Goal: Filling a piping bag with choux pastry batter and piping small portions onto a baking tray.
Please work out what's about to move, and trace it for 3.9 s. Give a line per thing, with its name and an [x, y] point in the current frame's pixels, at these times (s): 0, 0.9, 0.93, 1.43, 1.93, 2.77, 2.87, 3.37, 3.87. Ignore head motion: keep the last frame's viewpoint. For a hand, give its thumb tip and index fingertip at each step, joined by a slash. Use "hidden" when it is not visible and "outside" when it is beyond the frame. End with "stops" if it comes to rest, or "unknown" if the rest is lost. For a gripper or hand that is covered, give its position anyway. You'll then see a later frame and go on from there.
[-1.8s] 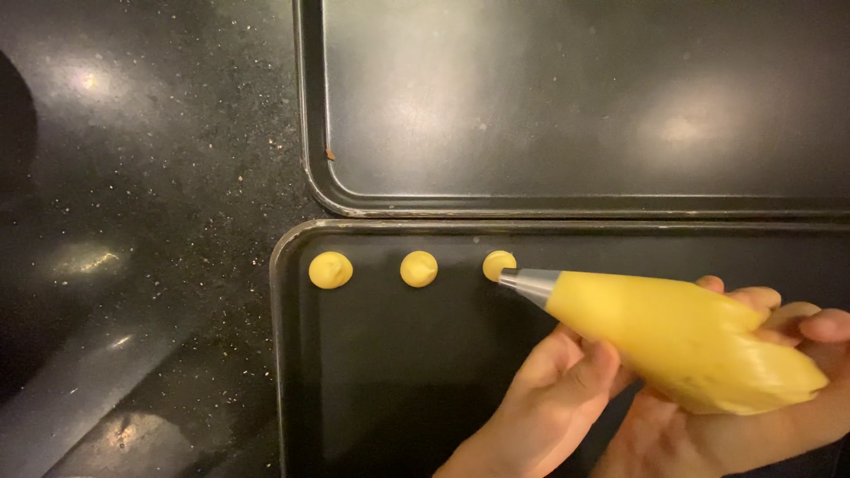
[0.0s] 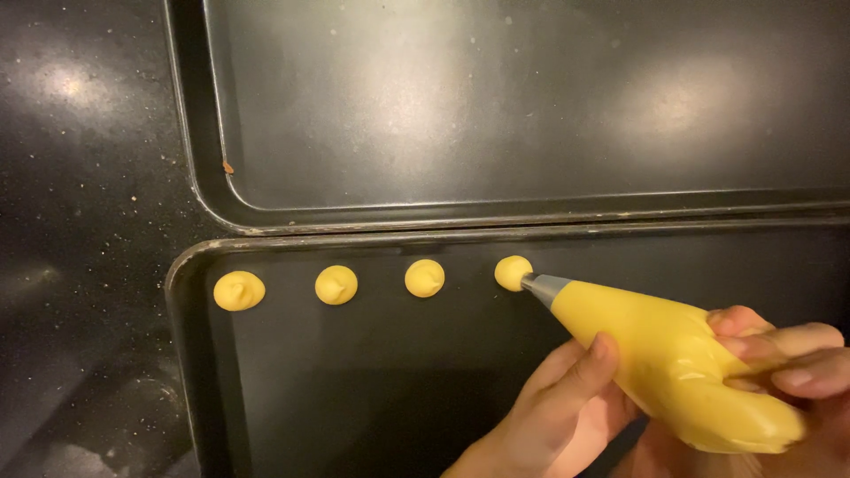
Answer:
piping bag of yellow batter with metal nozzle: [664, 356] [700, 363] [721, 372] [685, 355] [699, 364] [708, 351] [709, 354] [784, 400] [741, 390]
left hand: [600, 338]/[660, 323] [685, 393]/[695, 318] [708, 413]/[705, 323] [635, 336]/[688, 322] [651, 344]/[703, 329] [681, 355]/[714, 321] [683, 361]/[718, 324] [778, 391]/[804, 362] [751, 368]/[791, 358]
right hand: [751, 407]/[772, 424] [831, 374]/[789, 376] [830, 374]/[790, 376] [796, 369]/[814, 383] [803, 383]/[816, 393] outside/[820, 359] outside/[826, 375] outside outside

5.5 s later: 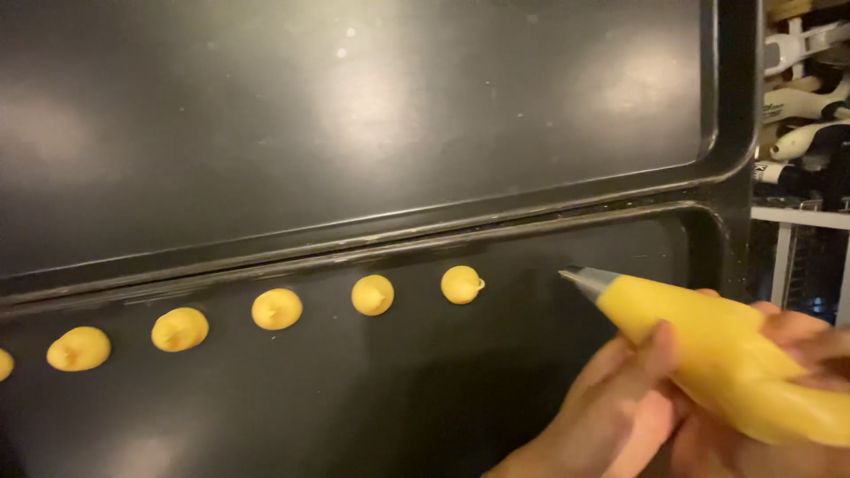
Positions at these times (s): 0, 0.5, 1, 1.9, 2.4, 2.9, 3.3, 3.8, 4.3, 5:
piping bag of yellow batter with metal nozzle: [707, 348] [704, 352] [702, 355] [797, 392] [745, 344] [770, 342] [753, 351] [807, 363] outside outside
left hand: [663, 329]/[712, 300] [651, 327]/[704, 310] [667, 330]/[721, 305] [812, 406]/[797, 326] [721, 315]/[772, 309] [741, 316]/[788, 307] [763, 330]/[778, 292] [796, 346]/[820, 321] outside/[674, 452] outside

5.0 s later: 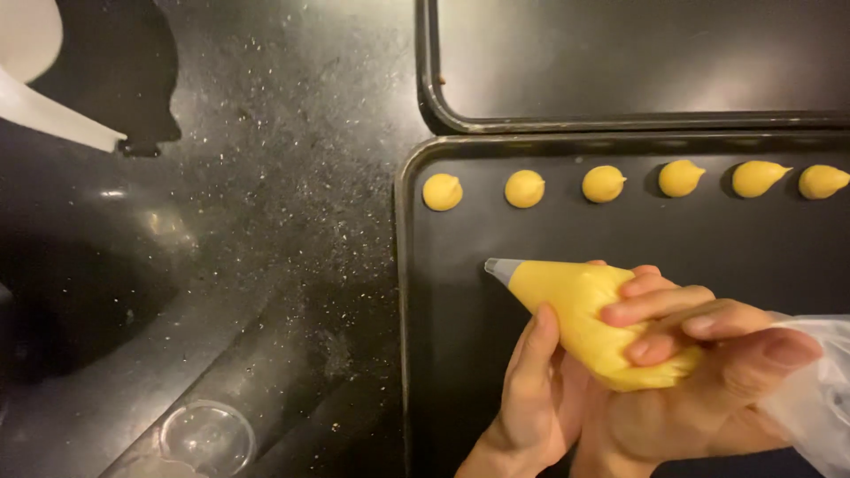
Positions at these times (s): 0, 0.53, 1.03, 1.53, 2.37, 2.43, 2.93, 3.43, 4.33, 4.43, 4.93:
piping bag of yellow batter with metal nozzle: [604, 321] [609, 336] [616, 338] [634, 332] [663, 334] [658, 328] [674, 321] [668, 318] [749, 341] [722, 329] [701, 323]
left hand: [544, 311]/[600, 278] [553, 324]/[615, 289] [559, 334]/[623, 287] [576, 346]/[613, 277] [603, 308]/[665, 283] [598, 302]/[664, 282] [619, 298]/[683, 276] [617, 302]/[673, 270] [703, 344]/[738, 285] [669, 314]/[728, 279] [647, 292]/[721, 281]
right hand: [795, 387]/[689, 355] [819, 400]/[734, 375] [798, 398]/[732, 379] [838, 332]/[771, 337] [846, 398]/[757, 356] [847, 401]/[760, 357] unknown

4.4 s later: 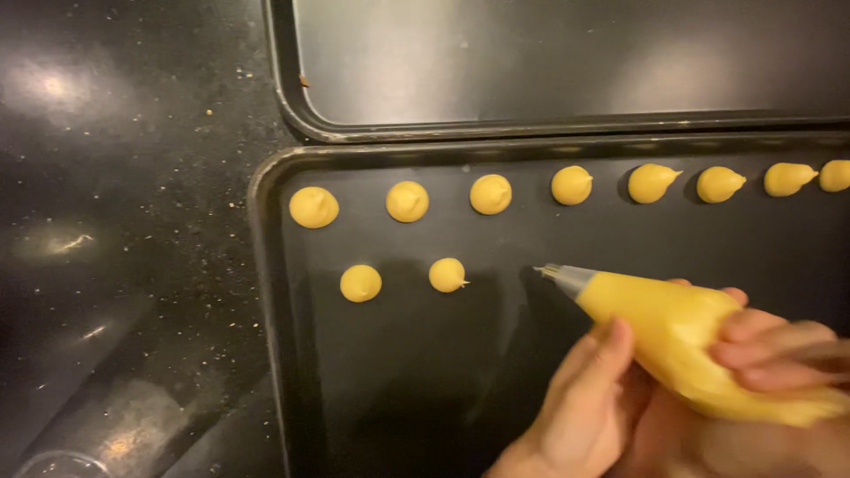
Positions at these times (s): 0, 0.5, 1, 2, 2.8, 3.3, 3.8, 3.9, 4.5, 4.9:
piping bag of yellow batter with metal nozzle: [684, 339] [663, 332] [663, 323] [764, 357] [687, 327] [682, 323] [691, 314] [695, 316] [713, 324] [723, 330]
left hand: [630, 330]/[689, 288] [608, 304]/[682, 289] [615, 308]/[682, 282] [737, 380]/[728, 291] [640, 299]/[714, 283] [643, 304]/[707, 281] [678, 325]/[699, 274] [682, 326]/[709, 278] [679, 300]/[741, 290] [703, 304]/[767, 293]
right hand: [842, 367]/[772, 363] outside/[775, 355] outside/[784, 349] outside/[792, 332] outside/[805, 353] outside/[806, 338] outside/[822, 321] outside/[821, 323] outside/[835, 347] outside/[837, 356]

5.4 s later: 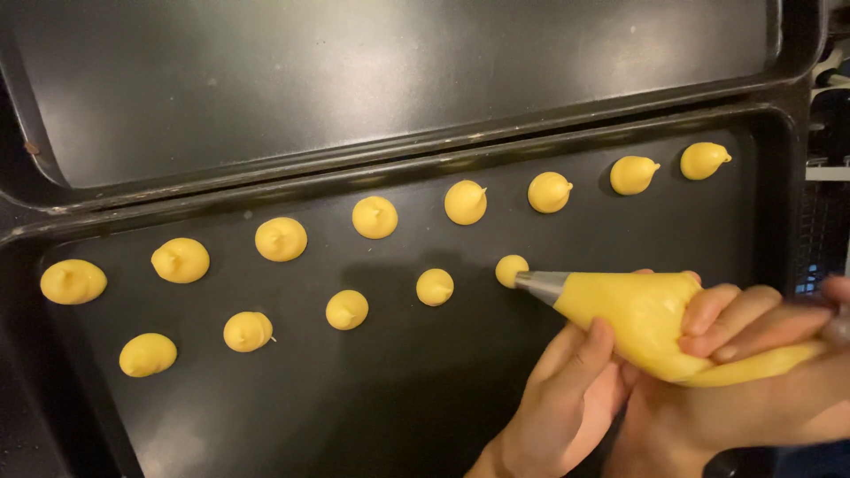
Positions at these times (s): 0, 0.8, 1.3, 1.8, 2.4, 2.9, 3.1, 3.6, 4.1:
piping bag of yellow batter with metal nozzle: [648, 321] [725, 352] [693, 334] [700, 343] [703, 336] outside outside hidden outside
left hand: [599, 318]/[655, 280] [657, 387]/[680, 301] [641, 318]/[697, 303] [655, 331]/[704, 313] [671, 350]/[700, 311] outside unknown
right hand: outside/[800, 304] [839, 450]/[771, 395] outside/[828, 344] [794, 366]/[789, 366] outside/[793, 385] outside outside unknown

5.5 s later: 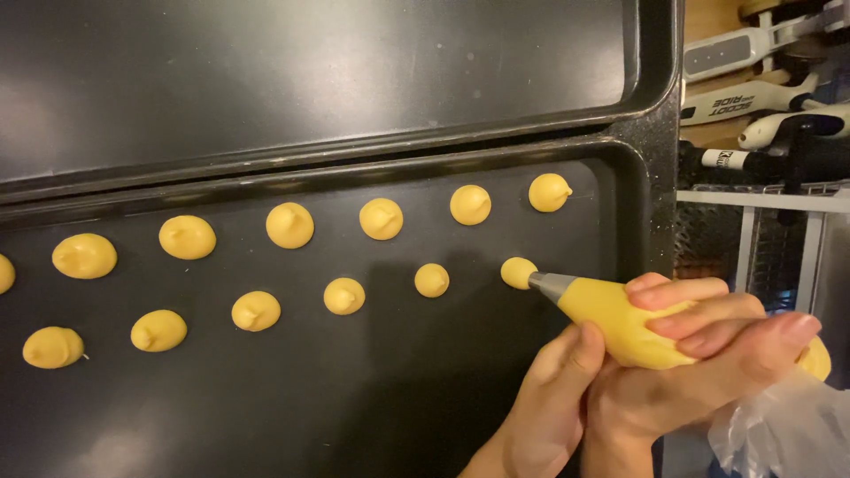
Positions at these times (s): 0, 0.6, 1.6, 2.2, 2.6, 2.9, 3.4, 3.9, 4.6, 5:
piping bag of yellow batter with metal nozzle: [651, 325] [659, 320] outside outside outside outside outside outside outside outside
left hand: [586, 326]/[635, 314] [600, 342]/[628, 297] outside outside outside outside outside outside outside outside
right hand: [802, 341]/[694, 348] [817, 320]/[715, 335] outside outside outside outside outside outside outside outside

